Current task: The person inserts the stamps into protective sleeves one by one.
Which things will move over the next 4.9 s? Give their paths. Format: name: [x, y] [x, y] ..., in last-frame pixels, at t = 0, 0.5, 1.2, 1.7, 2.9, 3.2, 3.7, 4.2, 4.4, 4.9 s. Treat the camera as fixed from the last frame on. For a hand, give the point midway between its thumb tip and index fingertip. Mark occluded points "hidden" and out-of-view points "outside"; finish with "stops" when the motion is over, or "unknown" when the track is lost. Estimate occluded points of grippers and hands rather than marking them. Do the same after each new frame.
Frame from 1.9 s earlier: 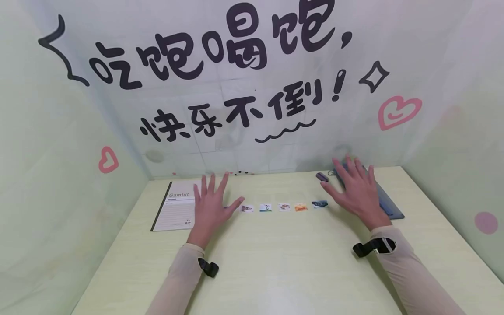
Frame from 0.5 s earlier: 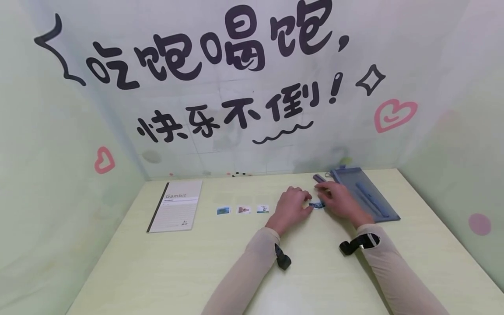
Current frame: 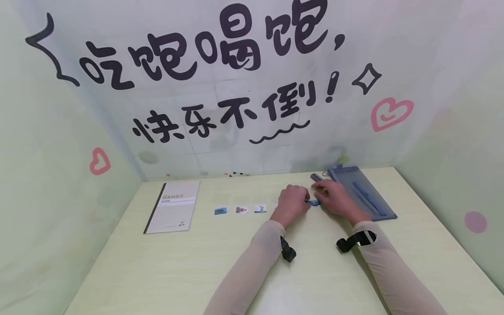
dark blue stamp: [313, 202] [314, 202] [312, 199] [311, 197] [291, 194] [276, 198] [265, 212] stops
clear protective sleeve: hidden hidden hidden hidden [309, 190] [294, 196] [277, 210] [275, 212] stops
left hand: [311, 203] [311, 203] [311, 200] [310, 200] [290, 196] [275, 201] [264, 215] stops
right hand: [315, 190] [315, 191] [316, 191] [316, 193] [311, 192] [301, 200] [283, 214] [281, 214] [281, 213] [279, 217]

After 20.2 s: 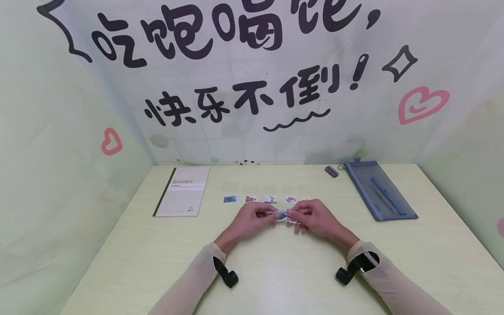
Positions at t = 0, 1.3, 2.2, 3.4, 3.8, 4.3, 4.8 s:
right hand: [289, 217] [291, 205] [288, 209] stops

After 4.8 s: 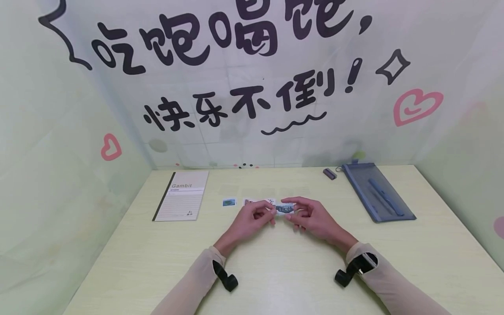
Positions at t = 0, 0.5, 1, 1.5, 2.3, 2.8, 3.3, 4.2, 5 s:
dark blue stamp: [285, 209] [285, 209] [285, 211] [286, 211] [289, 210] [319, 199] stops
clear protective sleeve: [285, 210] [285, 210] [285, 211] [286, 211] [290, 210] [320, 199] stops
left hand: [278, 215] [278, 215] [278, 216] [279, 217] [281, 219] [300, 205] [309, 203] stops
right hand: [286, 211] [286, 211] [285, 213] [285, 213] [292, 208] [322, 197] [326, 198] [329, 195] [307, 189]

